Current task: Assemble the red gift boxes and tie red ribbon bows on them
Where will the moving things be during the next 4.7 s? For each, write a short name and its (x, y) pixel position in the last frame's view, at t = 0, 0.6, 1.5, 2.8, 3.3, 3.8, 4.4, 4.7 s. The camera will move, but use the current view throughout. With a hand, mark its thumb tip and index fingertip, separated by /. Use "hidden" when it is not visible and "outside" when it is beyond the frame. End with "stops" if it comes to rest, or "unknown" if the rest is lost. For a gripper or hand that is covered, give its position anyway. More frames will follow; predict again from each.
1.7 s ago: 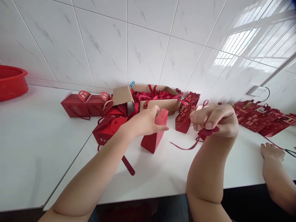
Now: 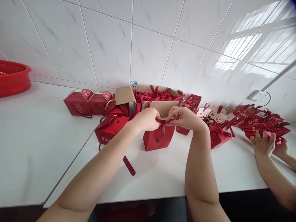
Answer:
dark red leather strap: (162, 131) (162, 131) (162, 132) (162, 129) (161, 127) (161, 127) stops
left hand: (160, 126)/(159, 127) (160, 126)/(159, 128) (159, 126)/(159, 127) (158, 122)/(158, 124) (158, 116)/(164, 113) (158, 115)/(161, 114) (161, 113)/(160, 115) (161, 113)/(160, 117)
right hand: (167, 124)/(167, 124) (165, 126)/(166, 125) (166, 125)/(167, 125) (167, 121)/(165, 121) (167, 120)/(165, 120) (166, 121)/(165, 121) (165, 118)/(164, 117) (164, 117)/(163, 116)

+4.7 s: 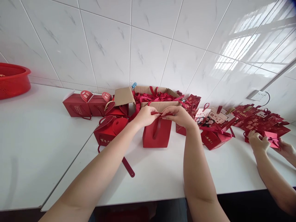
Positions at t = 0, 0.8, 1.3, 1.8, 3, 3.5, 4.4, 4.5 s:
tapered red gift box: (157, 132) (157, 132) (163, 125) (164, 119) (149, 120) (148, 117) (150, 121) (150, 124)
dark red leather strap: (159, 127) (163, 129) (166, 116) (162, 105) (145, 99) (148, 102) (153, 101) (154, 102)
left hand: (161, 114)/(159, 117) (164, 124)/(158, 118) (175, 129)/(167, 101) (165, 107)/(160, 112) (146, 89)/(147, 89) (148, 100)/(156, 98) (155, 96)/(164, 93) (154, 96)/(165, 94)
right hand: (163, 117)/(162, 117) (161, 115)/(163, 114) (171, 105)/(178, 100) (175, 100)/(183, 97) (152, 110)/(158, 108) (158, 108)/(161, 112) (163, 112)/(170, 122) (161, 110)/(171, 115)

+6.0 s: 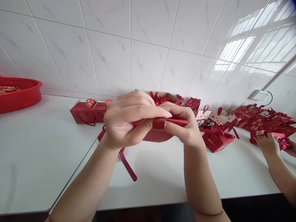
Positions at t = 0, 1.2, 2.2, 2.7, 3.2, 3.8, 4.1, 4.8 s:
tapered red gift box: (157, 132) (154, 126) (152, 126) (154, 147) (164, 139) (158, 139) (159, 134) (175, 122)
dark red leather strap: (159, 123) (154, 104) (148, 101) (151, 116) (160, 108) (155, 103) (156, 105) (180, 104)
left hand: (165, 117)/(175, 124) (159, 104)/(161, 99) (155, 97)/(153, 100) (155, 111)/(152, 107) (157, 107)/(156, 102) (162, 108)/(159, 109) (158, 102)/(152, 106) (131, 101)/(126, 105)
right hand: (158, 124)/(155, 122) (156, 110)/(159, 109) (152, 110)/(154, 110) (149, 131)/(150, 125) (162, 118)/(163, 115) (155, 118)/(158, 116) (158, 114)/(160, 113) (178, 106)/(176, 106)

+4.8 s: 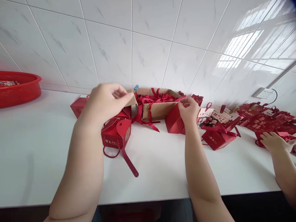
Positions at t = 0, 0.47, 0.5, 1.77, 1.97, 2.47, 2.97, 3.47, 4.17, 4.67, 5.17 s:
red gift box with gold emblem and cord handle: (117, 133) (120, 134) (120, 134) (137, 138) (141, 137) (142, 136) (143, 137) (144, 136) stops
red satin ribbon: (151, 125) (149, 124) (149, 124) (186, 129) (215, 133) (180, 166) (157, 163) (159, 163) (159, 161) stops
left hand: (133, 97)/(127, 100) (134, 131)/(124, 124) (134, 132)/(125, 124) (141, 127)/(140, 128) (145, 129)/(139, 126) (140, 130)/(136, 121) (137, 133)/(137, 131) (139, 133)/(140, 132) (141, 135)/(142, 134) stops
right hand: (180, 103)/(179, 102) (150, 128)/(153, 126) (150, 128)/(153, 127) unknown

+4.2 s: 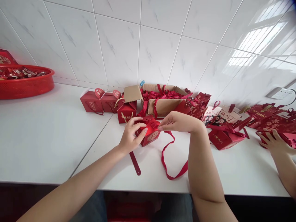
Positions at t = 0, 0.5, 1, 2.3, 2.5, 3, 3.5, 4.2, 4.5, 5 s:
red gift box with gold emblem and cord handle: (149, 131) (149, 132) (149, 132) (149, 133) (150, 134) (150, 137) (149, 135) (148, 138) stops
red satin ribbon: (164, 153) (164, 153) (163, 153) (163, 150) (161, 147) (162, 146) (161, 127) (163, 138) stops
left hand: (146, 129)/(147, 128) (146, 129)/(147, 129) (146, 129)/(147, 128) (146, 130)/(148, 129) (147, 131)/(148, 130) (147, 133)/(149, 129) (140, 126)/(146, 121) (139, 124)/(142, 118) stops
right hand: (159, 130)/(163, 135) (159, 131)/(154, 130) (163, 130)/(152, 123) (155, 126)/(156, 124) (155, 126)/(155, 125) (155, 128)/(152, 129) (208, 88)/(209, 78) (150, 117)/(147, 119) (147, 118)/(144, 118) (146, 119)/(145, 118)

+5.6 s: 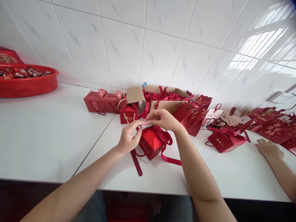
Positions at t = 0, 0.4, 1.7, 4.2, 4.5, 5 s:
red gift box with gold emblem and cord handle: (151, 142) (153, 143) (156, 139) (154, 129) (158, 135) (166, 139)
red satin ribbon: (165, 139) (163, 138) (153, 110) (151, 104) (155, 108) (171, 109)
left hand: (143, 127)/(147, 125) (143, 129)/(149, 128) (158, 85)/(156, 92) (153, 87)/(154, 92) (157, 84)/(156, 86) (184, 92)/(181, 96)
right hand: (147, 123)/(146, 121) (153, 113)/(151, 113) (169, 138)/(175, 138) (197, 94)/(192, 93) (205, 87)/(197, 96) (196, 87)/(190, 98)

